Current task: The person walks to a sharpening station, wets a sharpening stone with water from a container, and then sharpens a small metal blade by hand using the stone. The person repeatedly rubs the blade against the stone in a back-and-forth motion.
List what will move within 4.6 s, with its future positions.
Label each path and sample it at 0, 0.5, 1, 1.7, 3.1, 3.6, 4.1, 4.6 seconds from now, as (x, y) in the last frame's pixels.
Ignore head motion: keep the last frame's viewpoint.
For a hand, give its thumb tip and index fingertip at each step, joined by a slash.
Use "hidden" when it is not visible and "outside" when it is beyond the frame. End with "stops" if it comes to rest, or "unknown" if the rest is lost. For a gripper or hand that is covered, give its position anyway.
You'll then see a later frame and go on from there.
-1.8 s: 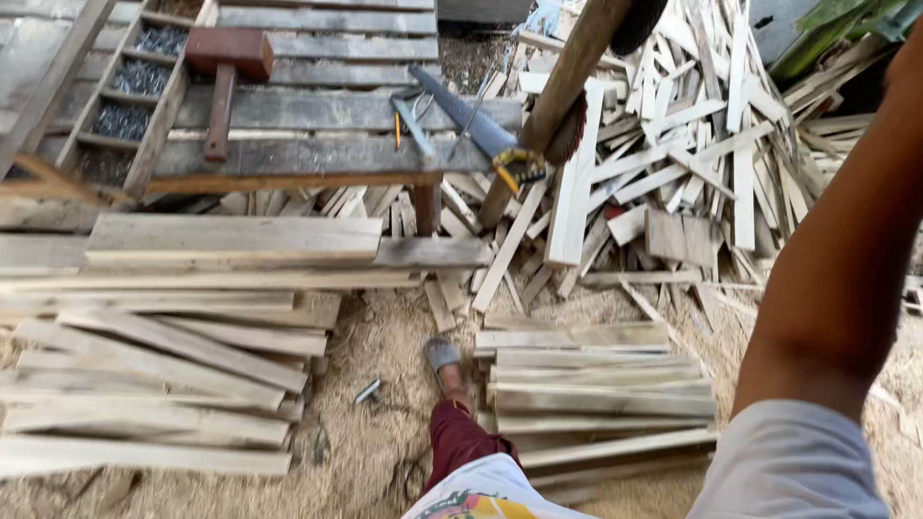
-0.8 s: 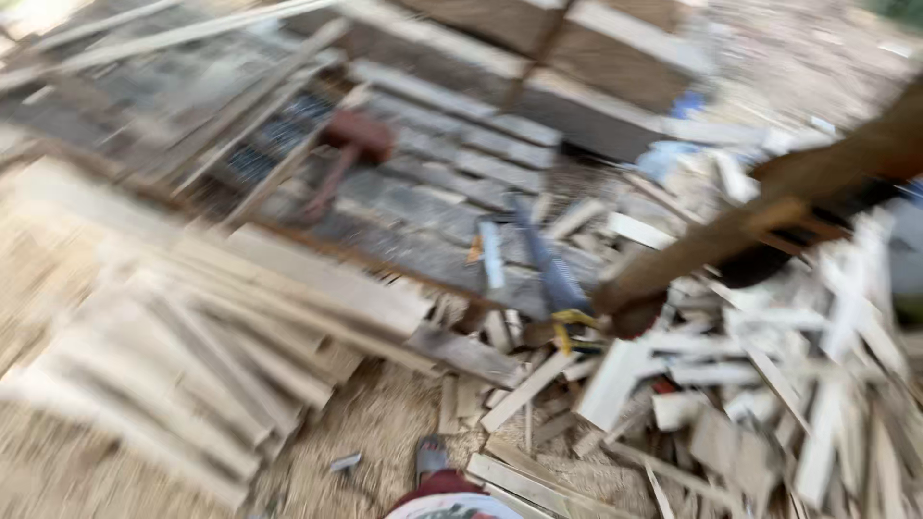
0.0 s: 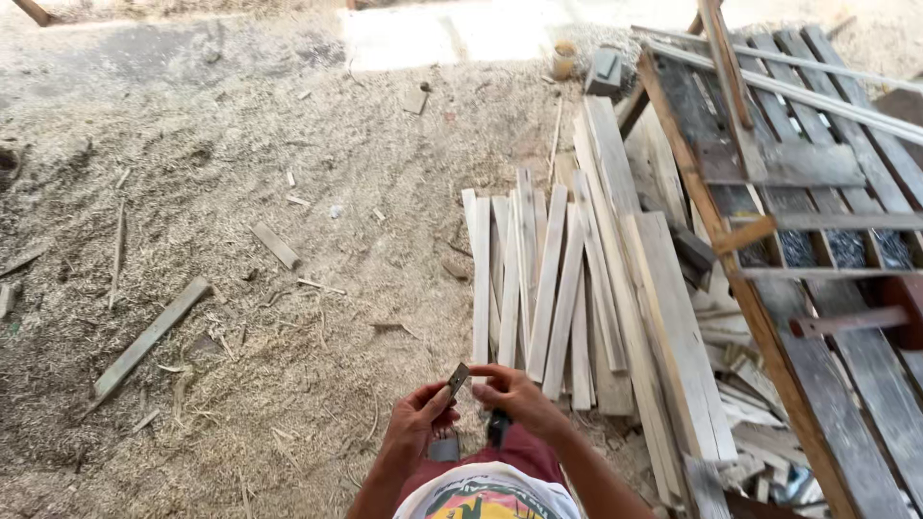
dark metal blade in holder: (456, 381) (408, 242) (401, 79) outside outside outside outside outside
small slotted silver metal plate: hidden hidden (398, 60) hidden outside outside outside outside
left hand: (445, 393)/(453, 388) (394, 248)/(398, 253) (401, 79)/(405, 87) outside outside outside outside outside
right hand: (484, 388)/(478, 380) (418, 225)/(411, 235) (415, 54)/(411, 60) outside outside outside outside outside

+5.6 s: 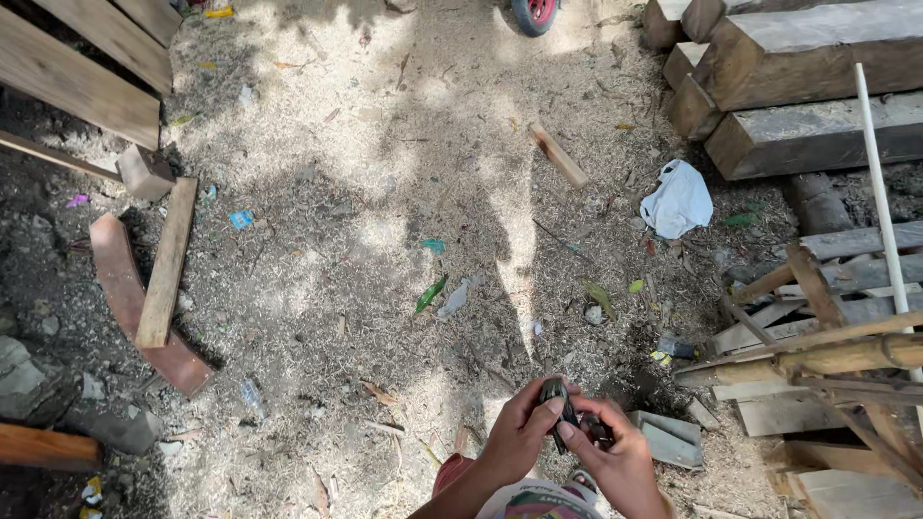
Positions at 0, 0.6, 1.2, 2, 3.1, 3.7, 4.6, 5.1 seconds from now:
dark metal blade in holder: (558, 409) (573, 445) (570, 448) (562, 424) (551, 433) (555, 425) (565, 425) (612, 411)
small slotted silver metal plate: hidden hidden hidden (609, 426) (582, 433) (580, 441) (585, 441) hidden
left hand: (556, 398)/(568, 385) (570, 416)/(587, 419) (563, 424)/(593, 436) (561, 427)/(566, 400) (555, 448)/(552, 411) (563, 450)/(555, 407) (568, 452)/(564, 401) (604, 428)/(608, 398)
right hand: (564, 427)/(569, 402) (564, 488)/(581, 391) (569, 496)/(582, 407) (616, 429)/(608, 410) (601, 447)/(598, 421) (583, 442)/(587, 440) (591, 441)/(595, 440) (621, 437)/(627, 424)

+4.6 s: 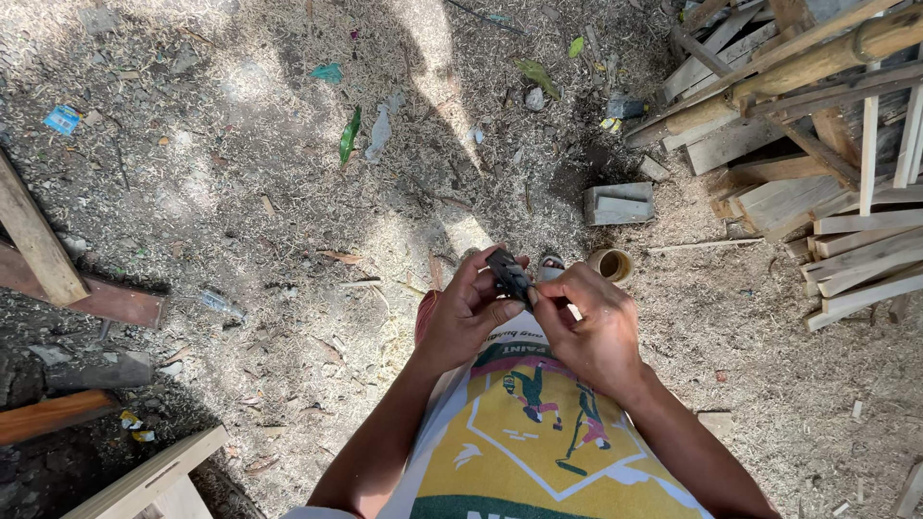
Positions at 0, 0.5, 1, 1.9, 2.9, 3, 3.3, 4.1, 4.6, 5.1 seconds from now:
dark metal blade in holder: (509, 275) (557, 247) (701, 182) (695, 269) (624, 200) (623, 194) (606, 189) (580, 199) (573, 194) (577, 189)
left hand: (517, 304)/(503, 249) (551, 267)/(552, 227) (697, 178)/(696, 153) (536, 234)/(525, 223) (616, 189)/(613, 194) (616, 184)/(615, 192) (602, 186)/(607, 188) (587, 194)/(595, 198) (583, 195)/(572, 202) (585, 191)/(581, 193)
right hand: (537, 293)/(541, 292) (570, 276)/(575, 261) (691, 223)/(721, 179) (698, 282)/(688, 281) (634, 208)/(636, 206) (635, 205)/(639, 205) (605, 199)/(594, 203) (571, 211)/(565, 212) (571, 190)/(577, 194) (567, 195)/(562, 195)

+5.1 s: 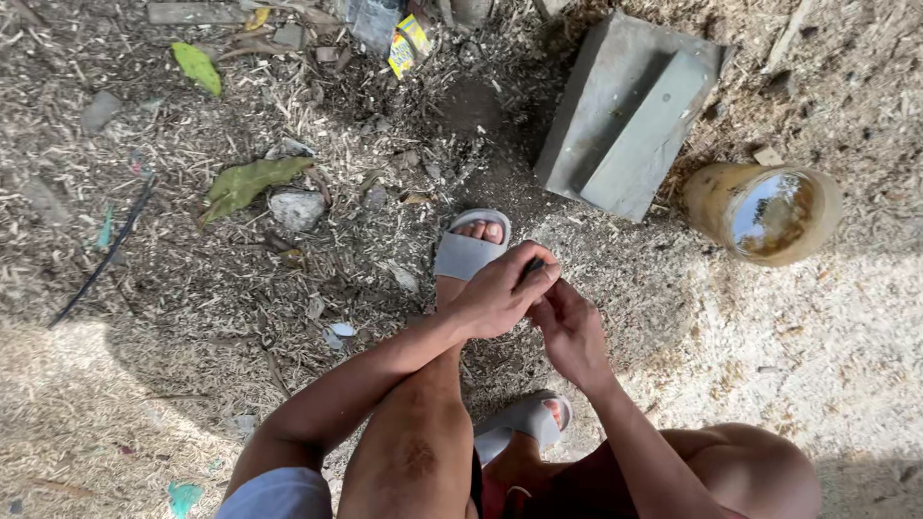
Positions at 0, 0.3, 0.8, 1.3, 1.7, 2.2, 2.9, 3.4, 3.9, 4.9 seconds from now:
dark metal blade in holder: (534, 270) (506, 240) (488, 246) (499, 244) (503, 245) (508, 248) (736, 144) (667, 125) (635, 127) (632, 129)
gray rectangular sharpening stone: (650, 136) (650, 136) (695, 161) (796, 253) (782, 213) (768, 236) (802, 240) (783, 223) (779, 227) (893, 216)
left hand: (553, 274)/(549, 268) (523, 241)/(532, 229) (482, 216)/(502, 214) (492, 213)/(509, 211) (497, 214)/(515, 213) (500, 214)/(519, 205) (747, 129)/(737, 142) (660, 136)/(649, 115) (632, 128)/(635, 92) (866, 228)/(869, 182)
right hand: (536, 297)/(530, 303) (573, 238)/(589, 242) (695, 215)/(671, 185) (798, 289)/(790, 266) (775, 226)/(803, 204) (790, 179)/(775, 181) (832, 159)/(813, 147) (741, 259)/(798, 256) (764, 248)/(786, 255) (921, 313)/outside

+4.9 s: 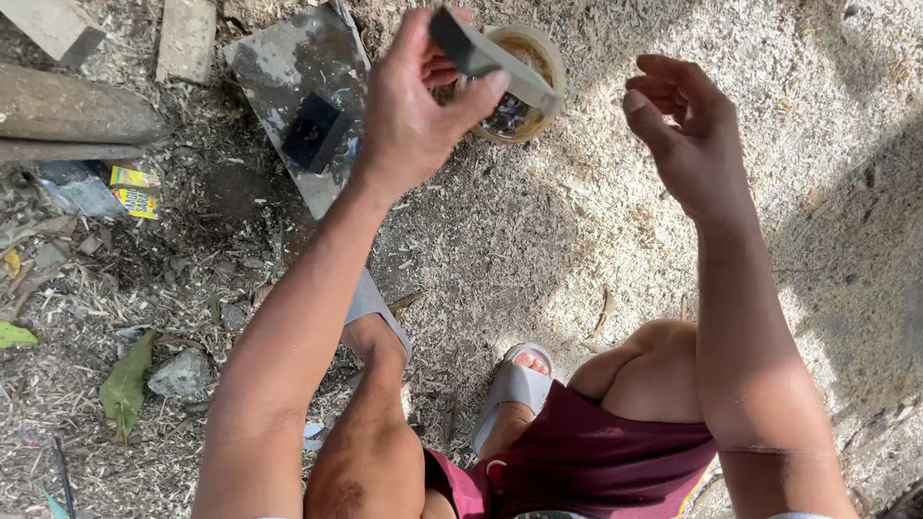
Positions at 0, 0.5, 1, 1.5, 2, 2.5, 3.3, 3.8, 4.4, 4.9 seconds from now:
gray rectangular sharpening stone: (493, 62) (512, 91) (472, 78) (444, 69) (507, 76) (501, 76) (509, 102) (509, 102) (500, 99) (503, 93)
left hand: (496, 83)/(471, 42) (514, 122)/(510, 56) (522, 80)/(520, 63) (490, 98)/(485, 92) (477, 97)/(491, 31) (471, 98)/(485, 24) (485, 137)/(438, 127) (513, 152)/(471, 119) (490, 134)/(472, 94) (479, 138)/(460, 79)
right hand: (620, 105)/(629, 71) (603, 164)/(611, 125) (601, 199)/(617, 155) (596, 212)/(609, 167) (600, 212)/(614, 168) (576, 216)/(589, 170) (566, 210)/(577, 168) (564, 207)/(575, 166) (572, 209)/(584, 170) (576, 205)/(586, 166)

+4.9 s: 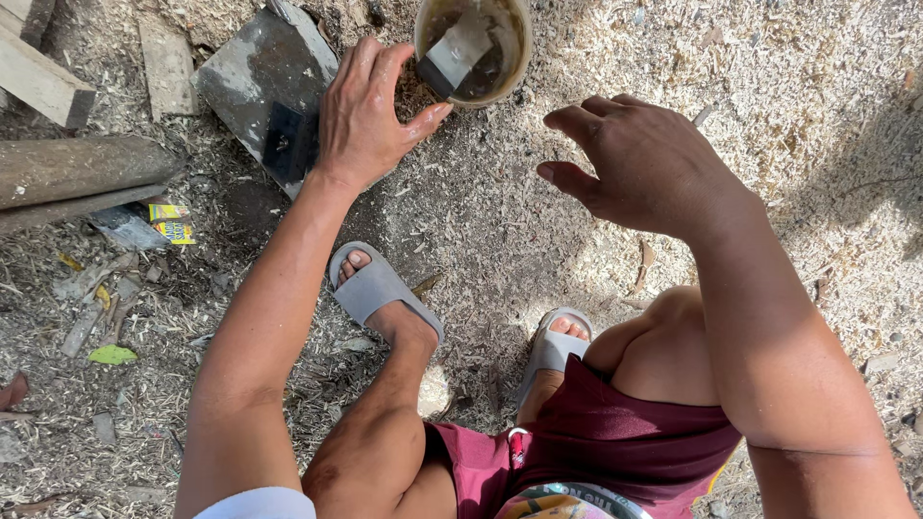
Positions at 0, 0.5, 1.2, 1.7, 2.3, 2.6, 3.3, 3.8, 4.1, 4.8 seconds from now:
gray rectangular sharpening stone: (454, 55) (457, 54) (456, 55) (458, 53) (458, 51) (459, 51) (465, 51) (465, 51) (468, 60) (474, 197)
round plastic water container: (472, 45) (472, 45) (472, 45) (472, 45) (472, 45) (472, 45) (472, 45) (474, 45) (473, 47) (479, 191)
left hand: (445, 108)/(408, 50) (448, 109)/(411, 56) (451, 103)/(415, 53) (451, 101)/(416, 56) (451, 99)/(417, 57) (450, 101)/(416, 61) (460, 91)/(383, 37) (459, 74)/(454, 68) (435, 60)/(438, 59) (439, 204)/(448, 183)
right hand: (539, 167)/(552, 119) (535, 166)/(549, 118) (545, 167)/(558, 117) (549, 165)/(561, 117) (548, 163)/(560, 114) (547, 163)/(559, 115) (547, 163)/(560, 115) (556, 167)/(570, 117) (564, 170)/(577, 122) (548, 164)/(566, 153)

